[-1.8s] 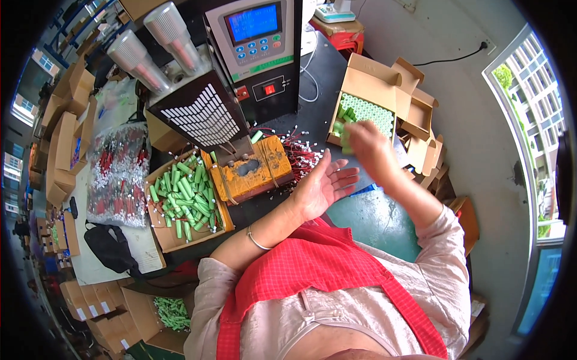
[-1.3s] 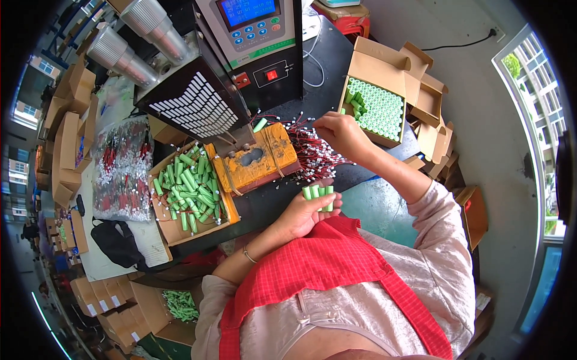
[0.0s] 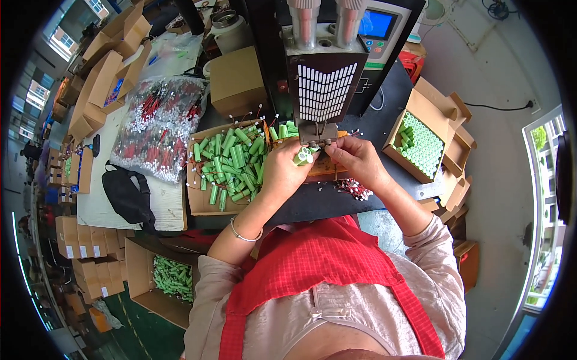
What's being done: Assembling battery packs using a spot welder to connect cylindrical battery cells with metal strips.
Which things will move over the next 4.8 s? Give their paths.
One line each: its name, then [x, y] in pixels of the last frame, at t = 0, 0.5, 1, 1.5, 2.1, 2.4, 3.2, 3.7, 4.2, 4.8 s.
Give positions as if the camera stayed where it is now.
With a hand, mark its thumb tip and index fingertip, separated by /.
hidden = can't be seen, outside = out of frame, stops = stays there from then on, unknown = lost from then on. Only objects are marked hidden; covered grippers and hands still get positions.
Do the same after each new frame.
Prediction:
bunch of green battery cells: [304, 156] [300, 161] [291, 160] [303, 154] [225, 156] [230, 167] [305, 154] [304, 157] [306, 157] [298, 154]
left hand: [317, 155]/[311, 146] [316, 162]/[307, 153] [309, 172]/[306, 157] [313, 156]/[310, 145] [241, 151]/[236, 142] [249, 164]/[245, 152] [315, 158]/[310, 147] [316, 157]/[311, 145] [317, 156]/[308, 148] [312, 159]/[307, 150]
right hand: [329, 149]/[330, 153] [364, 151]/[357, 159] [350, 161]/[346, 161] [325, 153]/[326, 154] [378, 148]/[375, 144] [379, 166]/[379, 161] [367, 162]/[367, 165] [350, 156]/[349, 162] [350, 160]/[348, 159] [331, 166]/[333, 166]

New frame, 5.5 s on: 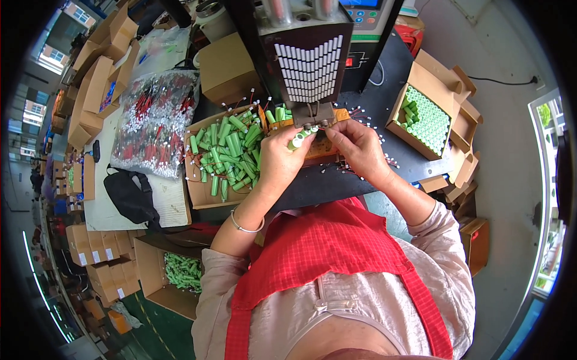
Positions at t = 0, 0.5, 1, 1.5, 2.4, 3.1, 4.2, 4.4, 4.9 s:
bunch of green battery cells: [301, 138] [216, 155] [266, 148] [299, 137] [299, 142] [285, 142] [271, 137] [222, 146] [234, 157]
left hand: [312, 137]/[306, 131] [229, 149]/[225, 141] [286, 146]/[284, 134] [309, 139]/[304, 131] [309, 141]/[305, 131] [293, 141]/[293, 135] [283, 137]/[279, 126] [236, 142]/[232, 134] [249, 155]/[241, 139]
right hand: [331, 132]/[331, 137] [364, 120]/[365, 122] [363, 102]/[362, 104] [345, 126]/[343, 130] [344, 141]/[335, 135] [338, 168]/[332, 160] [357, 124]/[357, 115] [379, 104]/[371, 99] [381, 101]/[381, 98]

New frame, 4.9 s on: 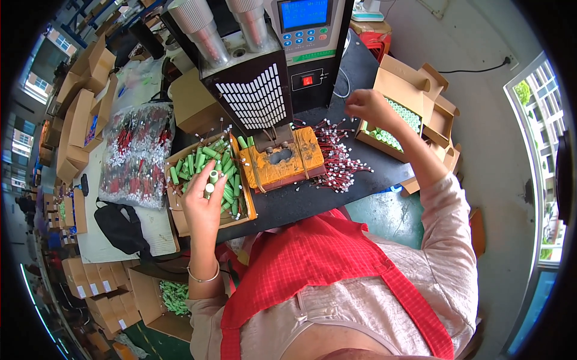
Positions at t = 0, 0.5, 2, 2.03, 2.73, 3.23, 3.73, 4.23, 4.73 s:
bunch of green battery cells: [211, 184] [273, 161] [274, 157] [274, 157] [257, 170] [244, 180] [286, 168] [279, 153] [276, 159]
left hand: [224, 180]/[215, 165] [282, 161]/[274, 149] [280, 160]/[276, 152] [279, 160]/[275, 153] [214, 163]/[206, 153] [256, 185]/[253, 171] [297, 174]/[295, 159] [284, 159]/[279, 149] [283, 166]/[280, 157]
right hand: [350, 112]/[350, 109] [327, 164]/[326, 169] [291, 154]/[291, 160] [290, 155]/[290, 160] [347, 128]/[347, 123] [357, 114]/[355, 114] [329, 187]/[324, 181] [299, 153]/[299, 158] [306, 177]/[302, 171]

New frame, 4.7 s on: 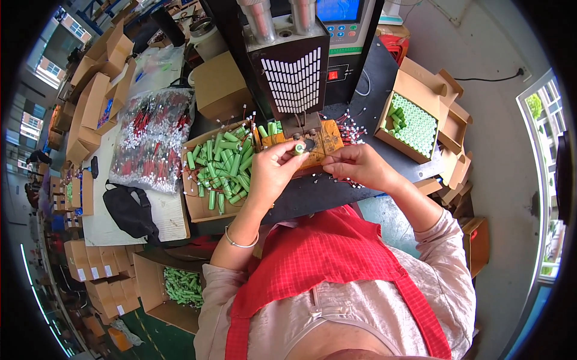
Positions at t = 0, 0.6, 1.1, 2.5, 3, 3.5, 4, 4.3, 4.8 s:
shallow cardboard tray: [220, 171] [220, 171] [220, 171] [220, 171] [220, 171] [236, 203] [187, 257] [158, 286] [158, 312]
bunch of green battery cells: [298, 149] [300, 148] [302, 141] [256, 143] hidden hidden hidden hidden hidden
left hand: [304, 157]/[302, 148] [302, 157]/[299, 140] [302, 150]/[298, 137] [259, 149]/[252, 139] [198, 193]/[181, 186] [238, 243]/[226, 226] [220, 286]/[205, 269] [190, 301]/[182, 274] [190, 283]/[177, 276]
right hand: [327, 168]/[323, 163] [333, 154]/[338, 144] [322, 153]/[324, 147] [318, 151]/[316, 140] [309, 179]/[305, 176] [294, 198]/[279, 186] [230, 246]/[202, 225] [133, 290]/[131, 275] [185, 349]/[164, 341]

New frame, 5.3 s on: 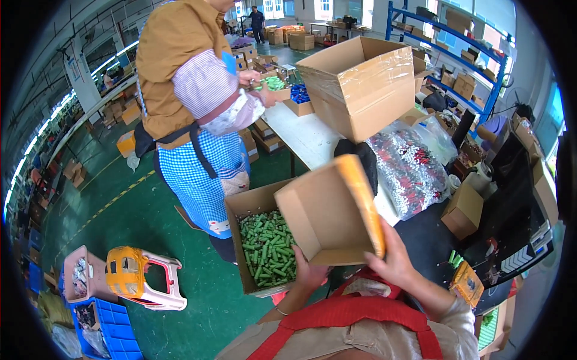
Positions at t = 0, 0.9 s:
shallow cardboard tray: [330, 214] [407, 243]
left hand: [295, 246]/[316, 232] [332, 238]/[328, 231]
right hand: [368, 257]/[382, 217] [433, 276]/[423, 271]

